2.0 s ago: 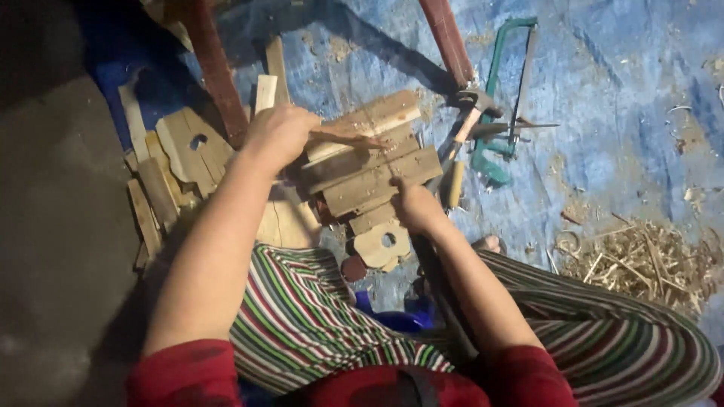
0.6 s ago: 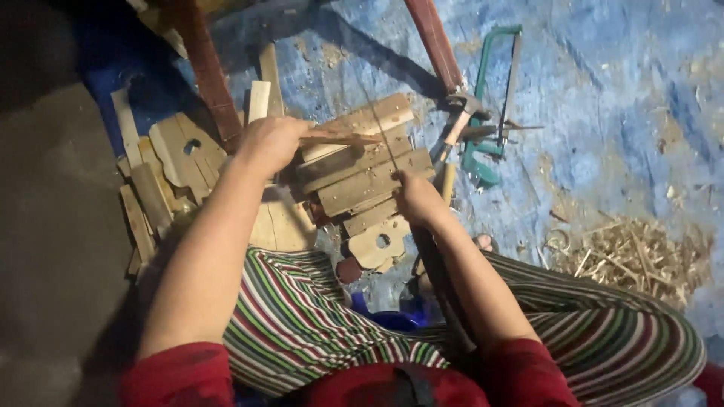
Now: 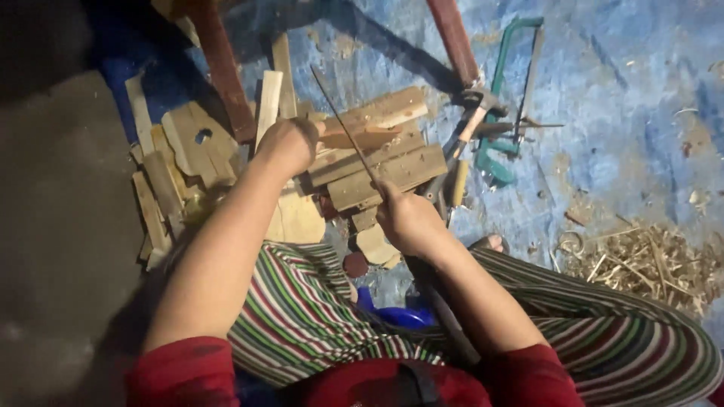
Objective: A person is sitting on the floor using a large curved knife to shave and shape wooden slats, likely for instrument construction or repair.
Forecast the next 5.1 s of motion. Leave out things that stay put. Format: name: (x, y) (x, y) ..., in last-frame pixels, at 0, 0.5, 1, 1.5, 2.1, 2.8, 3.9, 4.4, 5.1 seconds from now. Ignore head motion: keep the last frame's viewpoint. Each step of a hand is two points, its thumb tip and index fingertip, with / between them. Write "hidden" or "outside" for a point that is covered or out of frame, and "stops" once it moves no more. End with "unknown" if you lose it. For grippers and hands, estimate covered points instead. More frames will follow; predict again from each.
large curved knife with long dark handle: (377, 183) (388, 178) (386, 179) (398, 171) (428, 175) (392, 174) (393, 176) (402, 173) (393, 178)
reddish-brown wooden slat: (352, 139) (354, 144) (354, 145) (374, 150) (386, 147) (365, 154) stops
left hand: (308, 148)/(310, 155) (319, 149)/(319, 154) (323, 156)/(319, 152) (354, 169)/(356, 167) (379, 162)/(377, 168) (343, 169)/(346, 178) (341, 168)/(335, 170) (341, 164)/(337, 167) (334, 168)/(326, 164)
right hand: (387, 210)/(383, 190) (395, 203)/(393, 183) (392, 214)/(386, 186) (405, 203)/(397, 179) (425, 202)/(423, 186) (398, 205)/(393, 179) (395, 196)/(394, 180) (404, 191)/(403, 180) (399, 192)/(398, 189)

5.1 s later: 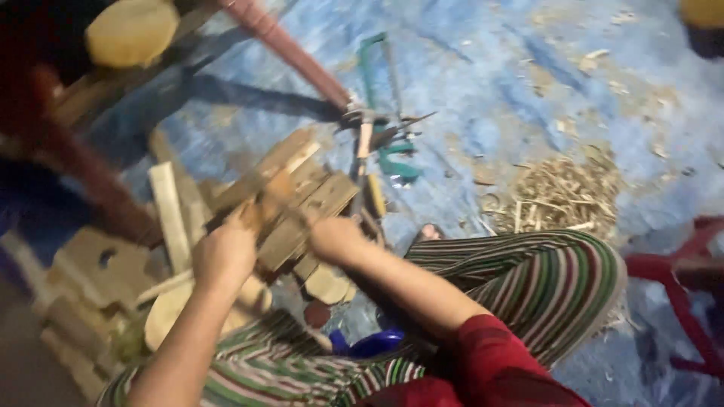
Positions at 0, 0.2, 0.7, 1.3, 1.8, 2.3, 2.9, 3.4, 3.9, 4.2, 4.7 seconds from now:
large curved knife with long dark handle: (304, 220) (301, 220) (291, 228) (313, 223) (309, 227) (302, 226) (324, 225) (314, 229) (325, 225) (294, 241) (289, 248)
reddish-brown wooden slat: (265, 206) (254, 208) (261, 207) (262, 209) (256, 206) (251, 207) (258, 218) (253, 216) (255, 218) (253, 209) (247, 214)
left hand: (239, 236)/(233, 235) (238, 236)/(225, 239) (225, 240)/(217, 243) (217, 229)/(219, 234) (211, 225)/(212, 231) (197, 228)/(203, 231) (215, 225)/(217, 234) (203, 225)/(211, 233) (208, 226)/(210, 234) (198, 223)/(201, 230) (189, 226)/(195, 233)
right hand: (314, 232)/(314, 228) (311, 233)/(313, 226) (298, 255)/(298, 234) (321, 245)/(316, 226) (319, 247)/(313, 233) (311, 250)/(305, 233) (328, 236)/(333, 229) (319, 243)/(320, 235) (328, 236)/(332, 231) (309, 260)/(304, 241) (304, 261)/(301, 247)

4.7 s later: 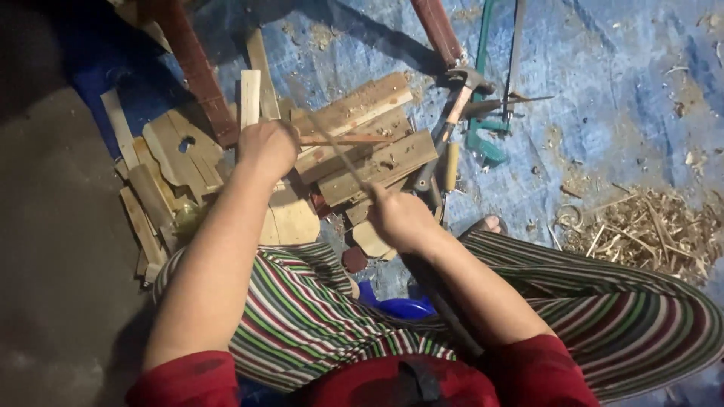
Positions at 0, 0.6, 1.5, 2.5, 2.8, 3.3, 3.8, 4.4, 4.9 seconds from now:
large curved knife with long dark handle: (365, 187) (407, 173) (372, 174) (388, 167) (385, 161) (380, 163) stops
reddish-brown wooden slat: (336, 140) (334, 143) (347, 139) (355, 143) stops
left hand: (283, 134)/(285, 144) (287, 140)/(285, 149) (326, 175)/(321, 178) (340, 174)/(334, 165) (340, 177)/(327, 143) (321, 174)/(318, 144) (323, 173)/(330, 135) stops
right hand: (377, 204)/(376, 190) (407, 186)/(411, 184) (380, 203)/(372, 184) (390, 181)/(387, 173) (385, 178)/(385, 172) (380, 180)/(378, 173) stops

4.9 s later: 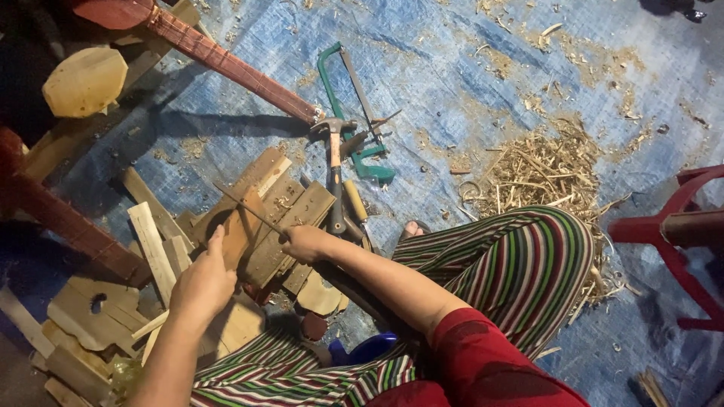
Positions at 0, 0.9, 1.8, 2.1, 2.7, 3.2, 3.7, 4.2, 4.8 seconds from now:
left hand: (225, 271)/(214, 233) (229, 269)/(214, 230) (228, 255)/(224, 251) (225, 264)/(223, 256) (211, 256)/(216, 251) (213, 255)/(218, 250) (213, 257)/(221, 246) (217, 256)/(219, 246) (201, 252)/(210, 250)
right hand: (287, 245)/(285, 242) (285, 244)/(284, 242) (295, 239)/(294, 230) (279, 254)/(272, 230) (287, 252)/(283, 240) (292, 253)/(287, 240) (299, 251)/(295, 240) (303, 248)/(300, 239) (291, 265)/(276, 256)

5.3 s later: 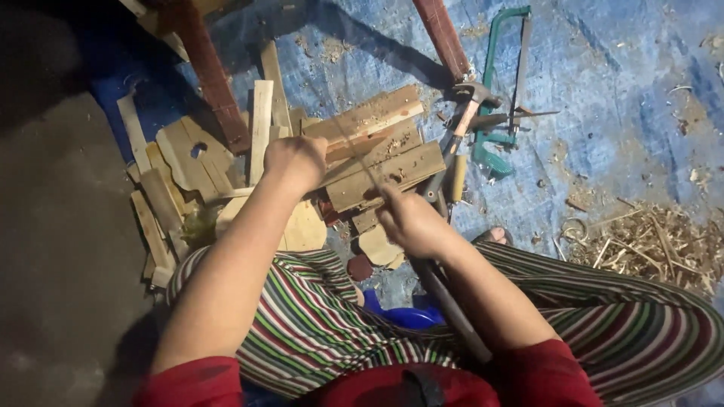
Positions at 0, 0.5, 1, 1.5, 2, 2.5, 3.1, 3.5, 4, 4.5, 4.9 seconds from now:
large curved knife with long dark handle: (378, 187) (375, 194) (372, 194) (391, 175) (383, 178) (401, 177) (411, 187) (408, 185) (399, 186) (397, 184) (393, 182)
reddish-brown wooden slat: (350, 148) (348, 146) (346, 146) (340, 142) (334, 139) (338, 129) (342, 123) (342, 129) (340, 125) (340, 129) (336, 119)
left hand: (313, 149)/(314, 162) (309, 145)/(313, 161) (307, 151)/(310, 160) (294, 140)/(299, 146) (284, 144)/(285, 151) (307, 116)/(291, 111) (313, 101)/(295, 76) (311, 104)/(292, 78) stops
right hand: (382, 214)/(373, 192) (379, 214)/(372, 202) (377, 212)/(372, 202) (391, 201)/(385, 188) (385, 204)/(380, 193) (406, 199)/(394, 195) (407, 206)/(393, 197) (406, 200)/(388, 196) (399, 204)/(382, 201) (399, 201)/(387, 200) (394, 200)/(387, 202)

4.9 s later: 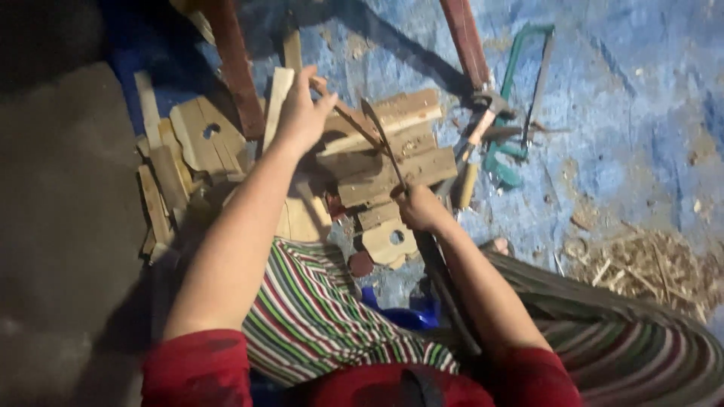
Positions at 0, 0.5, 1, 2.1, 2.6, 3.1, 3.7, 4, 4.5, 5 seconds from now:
large curved knife with long dark handle: (403, 184) (402, 188) (426, 188) (405, 186) (423, 185) (406, 182) (405, 179) (410, 180) (407, 181) (404, 175)
reddish-brown wooden slat: (352, 118) (353, 125) (360, 124) (366, 153) (374, 148) stops
left hand: (331, 104)/(315, 76) (330, 105)/(315, 76) (323, 93)/(307, 95) (358, 175)/(351, 172) (367, 175)/(357, 172) (372, 178)/(357, 174) (367, 180)/(357, 176) (362, 185)/(354, 178) stops
right hand: (403, 202)/(395, 204) (404, 206)/(401, 205) (421, 210)/(404, 200) (404, 206)/(394, 202) (417, 200)/(408, 194) (404, 201)/(394, 195) (407, 198)/(392, 192) (410, 200)/(394, 194) (405, 197)/(396, 195) (405, 192)/(396, 186)

